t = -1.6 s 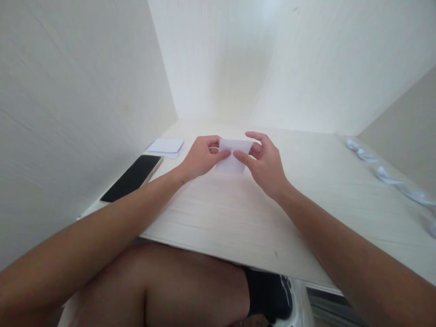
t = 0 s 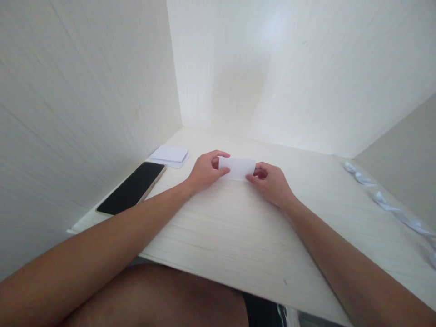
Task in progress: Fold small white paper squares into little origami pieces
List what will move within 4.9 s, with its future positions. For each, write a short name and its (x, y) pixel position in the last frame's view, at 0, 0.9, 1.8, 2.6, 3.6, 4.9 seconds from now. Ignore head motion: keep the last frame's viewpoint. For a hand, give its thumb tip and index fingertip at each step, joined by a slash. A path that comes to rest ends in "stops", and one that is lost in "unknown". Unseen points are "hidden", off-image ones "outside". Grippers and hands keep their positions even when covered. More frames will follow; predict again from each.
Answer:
left hand: (229, 171)/(229, 158) (238, 175)/(234, 166) (238, 167)/(235, 164) (241, 166)/(239, 152) (239, 160)/(236, 149) (240, 161)/(239, 152)
right hand: (247, 176)/(248, 173) (241, 178)/(245, 169) (237, 177)/(235, 179) (246, 167)/(253, 156) (239, 176)/(245, 175) (245, 166)/(243, 168)

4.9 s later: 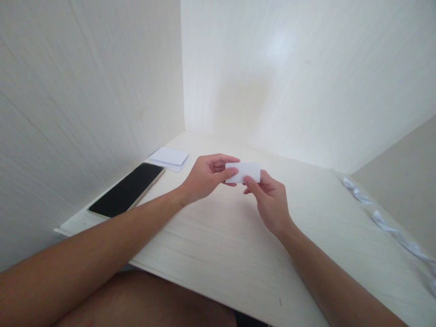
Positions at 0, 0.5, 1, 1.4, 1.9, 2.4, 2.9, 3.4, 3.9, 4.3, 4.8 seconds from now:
right hand: (245, 175)/(243, 178) (250, 172)/(255, 161) (250, 172)/(253, 163) (251, 171)/(254, 164) (252, 171)/(255, 164) (252, 171)/(256, 163) (253, 171)/(256, 163) (253, 171)/(254, 162) (253, 172)/(253, 165) stops

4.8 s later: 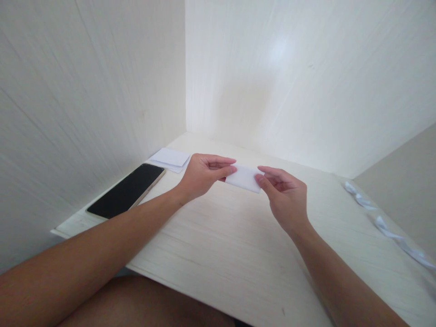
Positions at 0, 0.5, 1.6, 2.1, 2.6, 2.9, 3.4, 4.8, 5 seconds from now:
small white paper square: (243, 178) (244, 178) (246, 188) (245, 188) (241, 195) (243, 200) (241, 208) (237, 195) (237, 195)
left hand: (239, 168)/(236, 161) (240, 168)/(236, 162) (245, 183)/(246, 172) (244, 180)/(242, 163) (242, 184)/(241, 167) (242, 186)/(240, 168) (241, 189)/(241, 172) (242, 186)/(241, 176) (242, 187)/(241, 177)
right hand: (257, 175)/(255, 168) (257, 175)/(256, 169) (246, 181)/(245, 184) (249, 180)/(247, 184) (246, 183)/(245, 188) (244, 185)/(244, 191) (240, 188)/(240, 196) (241, 186)/(239, 190) (241, 186)/(239, 191)

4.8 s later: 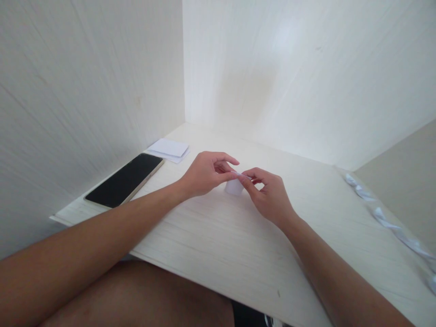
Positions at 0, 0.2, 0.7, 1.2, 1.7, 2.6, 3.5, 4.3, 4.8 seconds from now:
small white paper square: (235, 184) (235, 185) (237, 185) (242, 183) (260, 171) (250, 187) (236, 182) (232, 186) (228, 182)
left hand: (241, 175)/(240, 166) (241, 176)/(239, 167) (242, 177)/(240, 165) (239, 182)/(243, 169) (238, 174)/(239, 170) (245, 194)/(237, 203) (239, 171)/(238, 177) (235, 172)/(232, 174) (238, 175)/(232, 173)
right hand: (239, 175)/(238, 180) (239, 175)/(238, 180) (242, 174)/(240, 180) (247, 171)/(245, 178) (270, 156)/(274, 162) (250, 173)/(253, 178) (241, 176)/(243, 180) (238, 182)/(245, 197) (237, 182)/(234, 186)

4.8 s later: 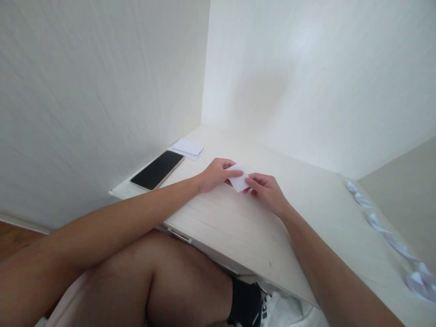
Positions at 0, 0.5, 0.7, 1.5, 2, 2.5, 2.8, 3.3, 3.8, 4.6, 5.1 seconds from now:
small white paper square: (238, 178) (227, 185) (221, 189) (210, 191) (211, 200) (211, 199) (213, 196) (213, 192) (213, 194) (215, 197) (217, 199)
left hand: (246, 173)/(241, 171) (231, 179)/(228, 175) (226, 182)/(220, 173) (217, 193)/(215, 188) (219, 200)/(212, 195) (217, 196)/(215, 193) (218, 188)/(217, 197) (223, 192)/(225, 190) (222, 190)/(221, 188) stops
right hand: (245, 178)/(242, 182) (234, 194)/(230, 185) (230, 195)/(224, 192) (221, 194)/(217, 196) (225, 200)/(217, 203) (225, 198)/(219, 201) (222, 198)/(220, 202) (222, 196)/(223, 199) (221, 194)/(227, 190) stops

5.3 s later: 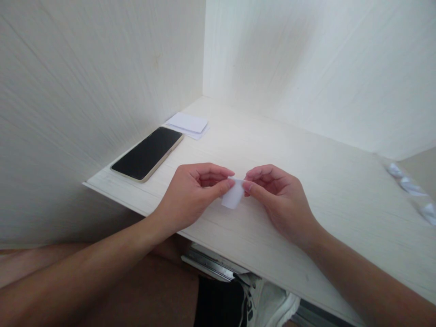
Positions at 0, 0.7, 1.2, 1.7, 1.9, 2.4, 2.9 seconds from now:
right hand: (241, 183)/(248, 178) (240, 183)/(246, 178) (240, 183)/(245, 178) (238, 186)/(240, 180) (237, 186)/(238, 180) (227, 195)/(233, 174) (228, 195)/(232, 176)

